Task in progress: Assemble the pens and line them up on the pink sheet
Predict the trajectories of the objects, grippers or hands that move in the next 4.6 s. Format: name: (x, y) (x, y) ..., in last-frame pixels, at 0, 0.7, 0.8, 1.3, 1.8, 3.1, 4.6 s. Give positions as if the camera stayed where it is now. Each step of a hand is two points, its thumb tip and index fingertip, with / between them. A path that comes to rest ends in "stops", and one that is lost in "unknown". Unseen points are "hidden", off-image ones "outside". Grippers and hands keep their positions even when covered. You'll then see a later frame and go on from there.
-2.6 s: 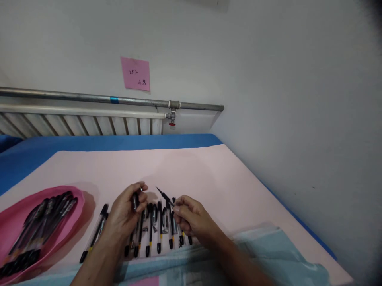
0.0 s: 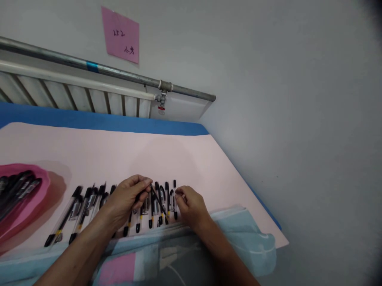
clear pen barrel with black grip: (175, 199) (175, 189) stops
thin pen refill: (159, 201) (167, 204) (167, 204) (167, 204) (167, 204) hidden hidden
clear pen cap with black clip: hidden (144, 203) (144, 203) (152, 210) (150, 207) hidden hidden
small metal pen tip: hidden (154, 194) (155, 193) hidden hidden (179, 208) hidden
left hand: (153, 178)/(150, 185) (156, 190)/(161, 183) (157, 188)/(162, 183) (163, 197)/(168, 188) (158, 189)/(162, 184) (12, 164)/(12, 156) (130, 159)/(132, 158)
right hand: (178, 195)/(175, 196) (181, 196)/(180, 189) (181, 194)/(178, 192) (167, 202)/(161, 201) (186, 208)/(181, 206) (179, 190)/(180, 194) (157, 189)/(156, 196)

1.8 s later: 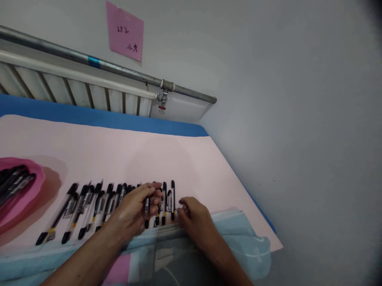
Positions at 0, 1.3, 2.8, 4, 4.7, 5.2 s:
clear pen cap with black clip: hidden hidden (120, 183) (128, 196) (125, 191) (127, 194)
left hand: (156, 189)/(160, 184) (4, 158)/(5, 150) (129, 157)/(131, 156) (139, 163)/(143, 163) stops
right hand: (183, 209)/(179, 207) (176, 191)/(178, 195) (155, 189)/(153, 196) (152, 195)/(153, 195) (152, 191)/(150, 198) (151, 191)/(152, 198)

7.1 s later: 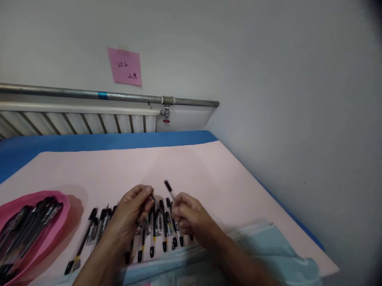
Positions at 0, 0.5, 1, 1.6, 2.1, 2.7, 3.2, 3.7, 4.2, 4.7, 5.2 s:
clear pen barrel with black grip: (175, 199) (204, 198) (202, 206) (210, 205) (199, 215) (199, 215) (198, 214) (198, 215) (192, 202) (197, 215) (197, 214)
thin pen refill: (159, 207) (196, 197) (200, 202) (205, 200) (207, 201) (201, 206) (198, 211) stops
clear pen cap with black clip: (141, 225) (134, 217) (134, 220) (134, 221) (134, 220) (134, 220) (133, 221) (133, 220) (133, 221) (134, 220) hidden
left hand: (154, 186)/(154, 193) (138, 182)/(136, 186) (143, 185)/(142, 190) (144, 186)/(143, 191) (144, 186)/(143, 191) (145, 186)/(144, 190) (144, 186)/(143, 190) (143, 187)/(142, 190) (143, 187)/(143, 190) (143, 187)/(142, 191) (175, 205)/(176, 205)
right hand: (173, 210)/(175, 208) (196, 201)/(199, 208) (199, 208)/(200, 210) (208, 206)/(207, 203) (208, 206)/(205, 205) (207, 212)/(199, 208) (198, 230)/(195, 216) (199, 232)/(190, 211) (181, 238)/(179, 217) (191, 228)/(188, 210) (180, 219)/(177, 207)

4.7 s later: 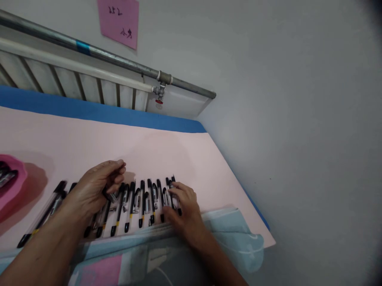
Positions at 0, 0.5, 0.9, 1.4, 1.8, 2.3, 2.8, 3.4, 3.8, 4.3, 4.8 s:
clear pen cap with black clip: (109, 195) hidden hidden hidden (146, 217) (181, 188) (179, 189) (179, 189) (179, 189) hidden hidden
clear pen barrel with black grip: hidden hidden hidden hidden hidden hidden hidden hidden hidden (120, 166) (182, 183)
clear pen cap with black clip: hidden hidden hidden hidden hidden hidden hidden hidden hidden (122, 146) (190, 168)
left hand: (123, 163)/(123, 167) (157, 184)/(158, 185) (169, 194)/(169, 205) (160, 187)/(160, 194) (154, 177)/(161, 183) (141, 169)/(149, 170) (138, 167)/(140, 167) outside outside (121, 160)/(124, 159) (188, 175)/(184, 181)
right hand: (169, 207)/(169, 190) (161, 198)/(158, 187) (181, 200)/(176, 201) (189, 206)/(181, 199) (174, 212)/(170, 209) (181, 192)/(182, 191) (184, 187)/(183, 192) (183, 189)/(183, 189) (185, 190)/(183, 190) (182, 181)/(177, 186) (190, 162)/(188, 169)

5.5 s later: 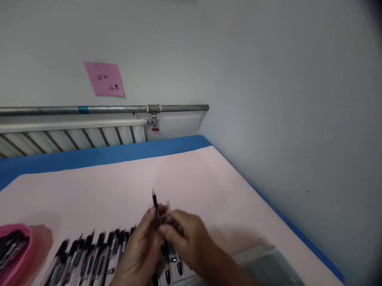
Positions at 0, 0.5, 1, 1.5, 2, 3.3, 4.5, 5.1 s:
clear pen barrel with black grip: (159, 220) (156, 234) (150, 238) (146, 234) (148, 234) (153, 237) (189, 229) (189, 229)
thin pen refill: hidden hidden hidden hidden hidden (128, 214) (178, 248) (198, 222)
clear pen cap with black clip: (161, 218) (142, 228) (133, 227) (129, 225) (129, 225) (117, 223) (154, 249) (156, 247)
small metal pen tip: (153, 192) (141, 203) hidden hidden hidden hidden hidden hidden
left hand: (157, 210)/(162, 207) (142, 202)/(146, 198) (137, 202)/(140, 201) (131, 201)/(135, 199) (130, 201)/(135, 198) (123, 199)/(126, 197) (169, 221)/(169, 227) (168, 226)/(170, 218)
right hand: (165, 226)/(167, 231) (162, 238)/(156, 251) (161, 230)/(152, 247) (159, 234)/(149, 251) (158, 236)/(154, 249) (160, 239)/(161, 247) (183, 246)/(176, 239) (199, 224)/(195, 219)

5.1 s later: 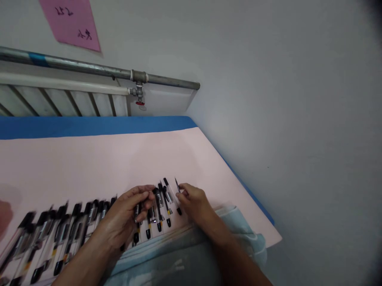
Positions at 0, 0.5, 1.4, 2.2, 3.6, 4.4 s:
thin pen refill: (179, 189) (175, 206) stops
clear pen cap with black clip: (138, 211) (150, 222) (125, 204) (120, 202) (122, 202) (124, 204)
left hand: (151, 193)/(152, 187) (158, 199)/(162, 191) (132, 185)/(138, 178) (128, 184)/(133, 176) (130, 185)/(134, 178) (133, 186)/(137, 180)
right hand: (180, 192)/(176, 189) (162, 206)/(157, 201) (175, 181)/(167, 176) (166, 183)/(157, 179) (183, 200)/(179, 203) (177, 196)/(175, 194)

